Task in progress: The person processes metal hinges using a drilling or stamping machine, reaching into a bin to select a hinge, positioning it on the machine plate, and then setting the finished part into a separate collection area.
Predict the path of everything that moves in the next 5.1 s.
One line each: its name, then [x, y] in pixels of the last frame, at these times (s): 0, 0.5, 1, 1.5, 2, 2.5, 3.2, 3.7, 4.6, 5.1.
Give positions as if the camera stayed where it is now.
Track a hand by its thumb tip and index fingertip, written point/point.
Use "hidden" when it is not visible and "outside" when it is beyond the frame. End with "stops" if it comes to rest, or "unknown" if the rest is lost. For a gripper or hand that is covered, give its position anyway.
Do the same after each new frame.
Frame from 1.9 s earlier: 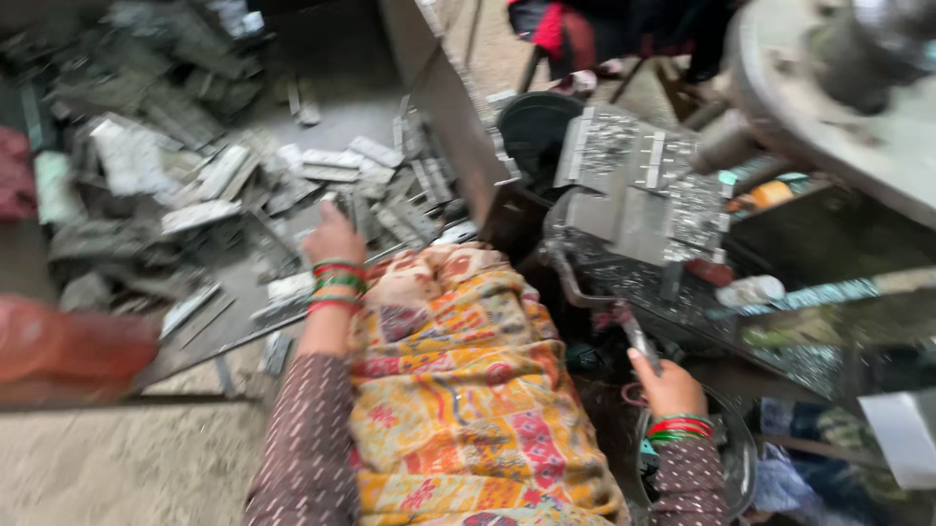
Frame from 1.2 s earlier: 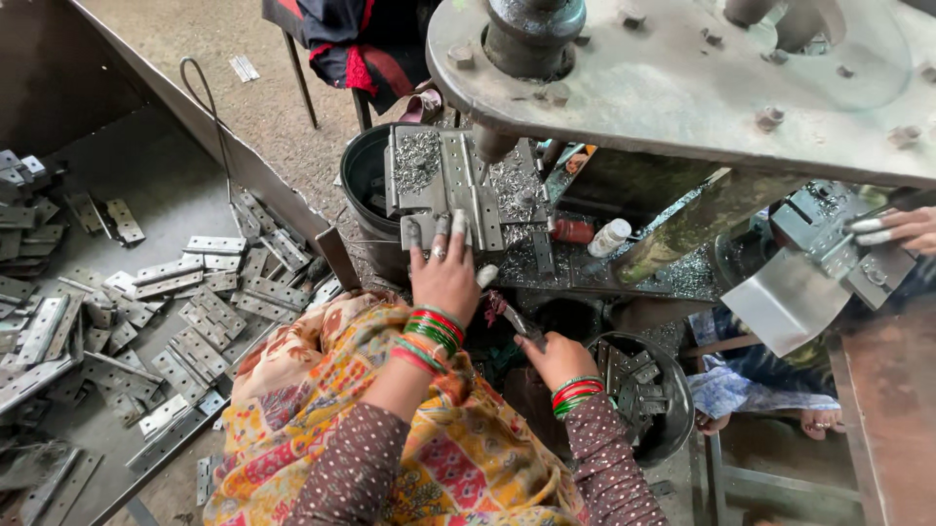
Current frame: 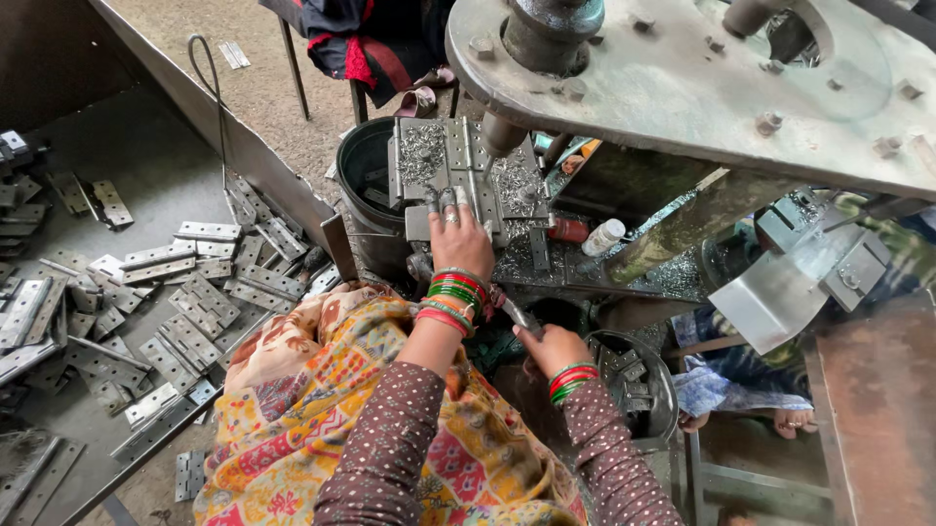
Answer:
metal drill press lever handle: [519, 317] [514, 331] [517, 333] [518, 337] [518, 330] [523, 316] [526, 320] [523, 317] [515, 336] [513, 338]
steel butt hinge: [474, 200] [474, 200] [475, 181] [477, 173] [479, 148] [494, 249] [476, 220] [481, 203] [479, 187] [474, 173]
left hand: [480, 232]/[468, 222] [478, 231]/[470, 220] [477, 220]/[471, 217] [481, 223]/[473, 223] [478, 202]/[475, 204] [488, 276]/[484, 257] [464, 258]/[452, 230] [490, 238]/[480, 220] [481, 220]/[474, 216] [472, 211]/[470, 212]
right hand: [518, 330]/[542, 348] [511, 345]/[531, 357] [511, 344]/[532, 355] [513, 351]/[532, 364] [511, 340]/[534, 352] [520, 329]/[547, 345] [521, 333]/[550, 349] [520, 332]/[546, 346] [512, 349]/[532, 359] [509, 350]/[529, 360]

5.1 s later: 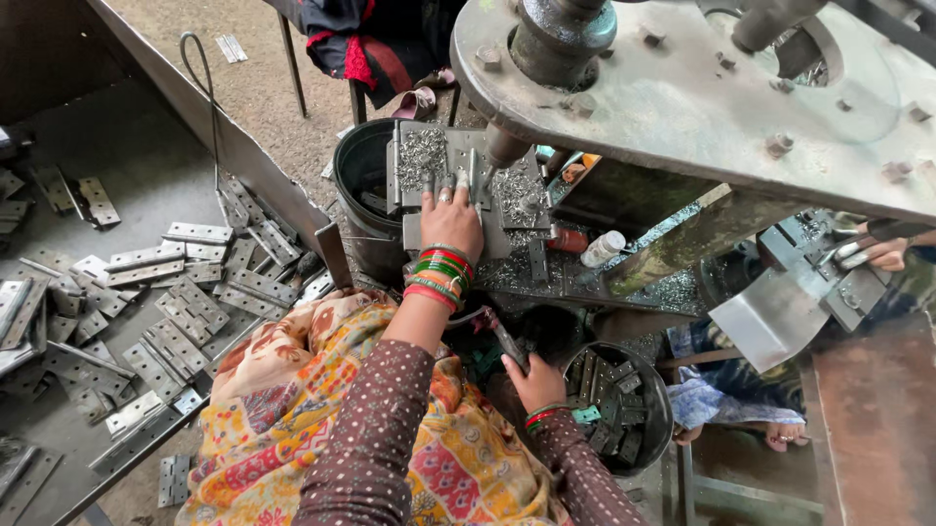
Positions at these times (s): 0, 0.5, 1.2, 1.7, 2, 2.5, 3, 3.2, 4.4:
metal drill press lever handle: [507, 343] [507, 338] [515, 322] [520, 320] [514, 322] [519, 324] stops
steel butt hinge: [472, 174] [473, 153] [471, 160] [471, 160] [471, 160] [471, 160] [471, 160] [470, 150] [470, 132]
steel butt hinge: [89, 362] [89, 362] [89, 362] [122, 321] [355, 239] [451, 218] [481, 218] [479, 203] [478, 184]
left hand: [470, 214]/[468, 215] [474, 206]/[471, 206] [145, 324]/[80, 332] [115, 341]/[66, 326] [347, 266]/[352, 234] [465, 239]/[433, 201] [488, 256]/[478, 237] [486, 227]/[472, 211] [484, 215]/[479, 213]
right hand: [503, 357]/[523, 366] [504, 350]/[523, 363] [513, 335]/[534, 361] [517, 334]/[537, 358] [514, 339]/[535, 354] [515, 338]/[542, 348] [515, 335]/[543, 350] [516, 342]/[542, 357] [520, 344]/[544, 358]

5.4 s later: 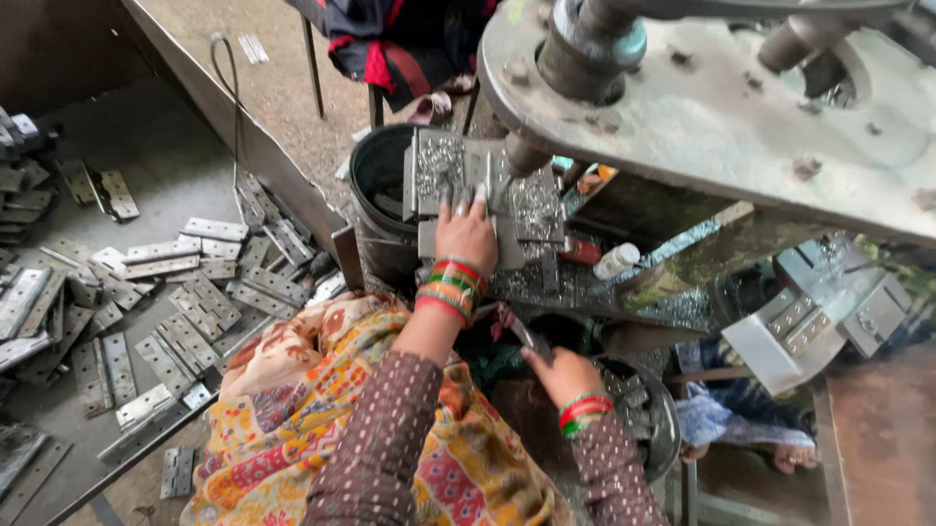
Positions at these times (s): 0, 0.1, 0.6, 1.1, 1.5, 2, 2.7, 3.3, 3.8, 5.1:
metal drill press lever handle: [528, 338] [525, 343] [531, 341] [531, 339] [530, 339] [527, 341] [518, 355] [525, 353] [519, 358] [531, 330]
steel butt hinge: [488, 178] [487, 173] [491, 196] [489, 231] [487, 231] [487, 243] [491, 217] [495, 197] [485, 187] [486, 170]
left hand: [488, 233]/[484, 236] [487, 217]/[484, 214] [493, 248]/[488, 246] [503, 253]/[501, 245] [496, 251]/[474, 224] [490, 282]/[481, 256] [491, 255]/[486, 242] [494, 234]/[489, 231] [486, 241]/[480, 241] [225, 309]/[210, 298]
right hand: [528, 354]/[550, 369] [525, 360]/[549, 375] [529, 357]/[552, 375] [527, 352]/[552, 371] [526, 353]/[551, 370] [524, 353]/[549, 370] [516, 369]/[536, 380] [521, 358]/[539, 370] [517, 371]/[535, 387] [526, 346]/[553, 360]

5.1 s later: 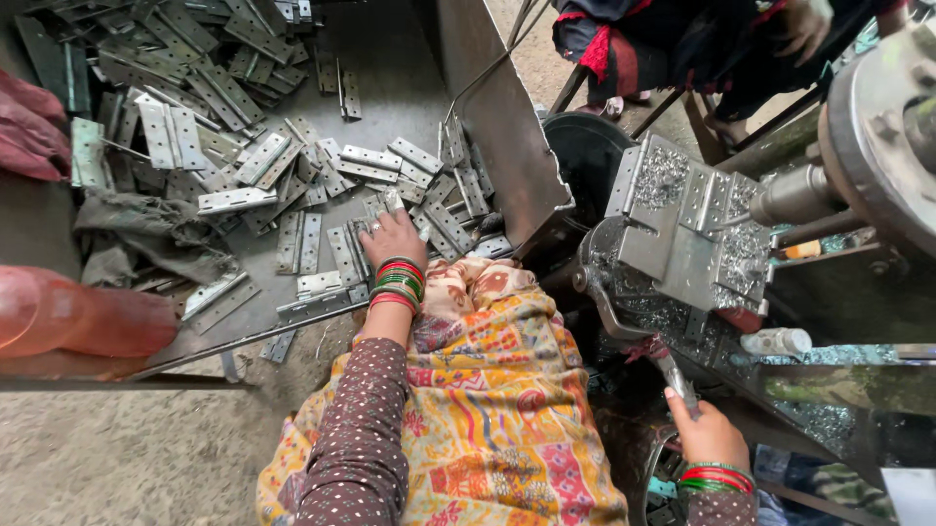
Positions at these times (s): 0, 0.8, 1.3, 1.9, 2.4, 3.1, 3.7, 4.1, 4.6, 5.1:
metal drill press lever handle: [677, 380] [684, 384] [683, 390] [690, 391] [690, 391] [656, 393] [666, 389] [652, 393] [658, 396] [672, 385]
steel butt hinge: [706, 202] [706, 202] [706, 202] [706, 202] [706, 202] [724, 190] [735, 173] [724, 175] [727, 165] hidden
steel butt hinge: hidden [433, 200] [775, 304] [803, 314] [779, 294] [777, 265] [781, 248] [770, 247] [771, 229] [786, 214]
left hand: [406, 231]/[397, 215] [401, 217]/[384, 184] [668, 269]/[673, 248] [700, 332]/[698, 297] [699, 327]/[692, 293] [704, 286]/[695, 273] [709, 273]/[699, 266] [702, 272]/[694, 266] [705, 252]/[696, 244] [710, 250]/[700, 250]
right hand: [670, 394]/[685, 419] [678, 398]/[693, 418] [675, 401]/[695, 427] [679, 403]/[699, 430] [681, 403]/[701, 429] [655, 405]/[665, 423] [661, 405]/[670, 425] [645, 405]/[654, 422] [649, 405]/[661, 429] [667, 401]/[679, 426]

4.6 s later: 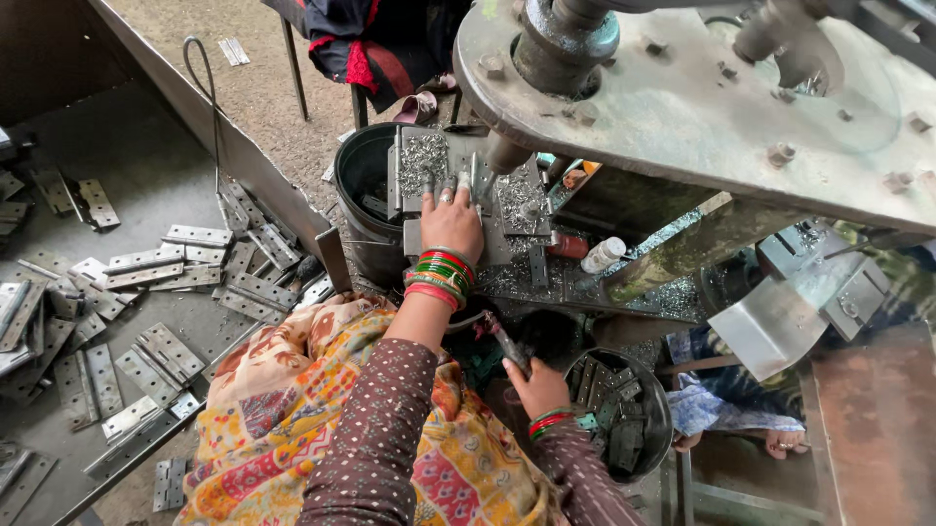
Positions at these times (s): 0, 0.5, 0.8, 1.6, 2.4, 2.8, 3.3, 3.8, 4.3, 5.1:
metal drill press lever handle: [510, 349] [515, 335] [508, 347] [520, 332] [522, 333] [524, 332] [507, 352] [511, 346] [515, 341] [508, 352]
steel butt hinge: [474, 178] [473, 162] [474, 162] [477, 185] [451, 219] [483, 236] [475, 215] [481, 192] [471, 186] [473, 169]
left hand: [472, 213]/[468, 209] [473, 210]/[471, 212] [472, 211]/[470, 214] [478, 240]/[475, 239] [487, 261]/[487, 241] [485, 275]/[477, 257] [475, 251]/[470, 240] [481, 226]/[475, 222] [472, 221]/[467, 224] [475, 220]/[472, 221]
right hand: [503, 361]/[528, 375] [513, 351]/[539, 366] [505, 358]/[524, 367] [517, 346]/[547, 363] [516, 345]/[547, 360] [518, 346]/[548, 361] [502, 365]/[523, 376] [506, 359]/[530, 372] [511, 357]/[537, 371] [503, 362]/[523, 373]

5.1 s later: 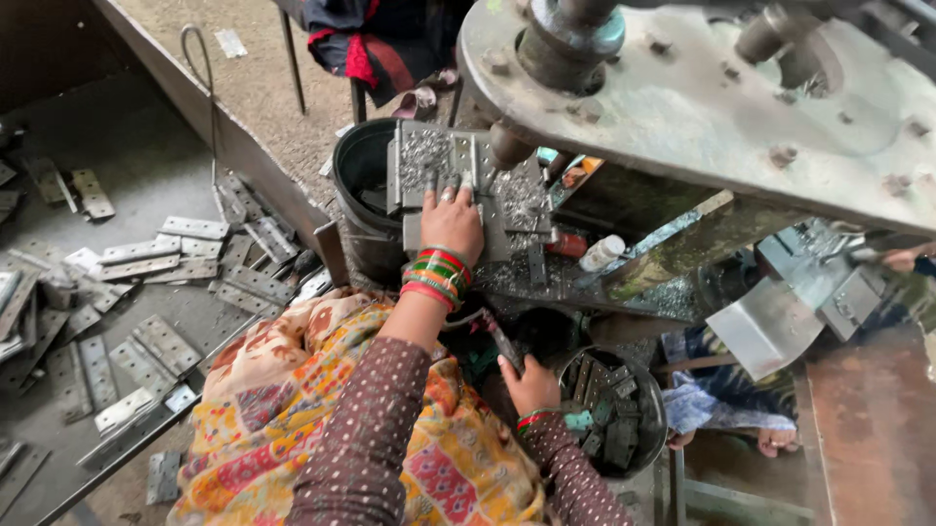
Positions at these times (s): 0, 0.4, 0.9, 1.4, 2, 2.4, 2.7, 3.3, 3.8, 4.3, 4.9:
metal drill press lever handle: [505, 346] [522, 323] [526, 314] [530, 310] [529, 311] [525, 311] stops
steel butt hinge: [472, 162] [451, 159] stops
steel butt hinge: [156, 355] [156, 355] [145, 343] [146, 336] [150, 332] [151, 333] [126, 313] [145, 360] stops
steel butt hinge: [121, 437] [121, 437] [121, 437] [121, 437] [121, 437] [121, 437] [121, 437] [120, 417] [130, 409] [127, 413] [131, 443]
left hand: [474, 213]/[470, 215] [370, 285]/[363, 269] [170, 331]/[167, 330] [172, 343]/[143, 338] [160, 340]/[124, 342] [172, 352]/[130, 341] [139, 349]/[96, 328] [139, 447]/[116, 438] [138, 446]/[121, 439] [131, 449]/[100, 437] [156, 479]/[111, 473]
right hand: [500, 357]/[520, 367] [517, 335]/[539, 355] [524, 326]/[547, 353] [528, 322]/[551, 347] [525, 324]/[549, 350] [523, 325]/[547, 352] [517, 325]/[541, 353] [519, 328]/[545, 354] [522, 326]/[550, 350] [519, 327]/[545, 353] [517, 327]/[542, 353]

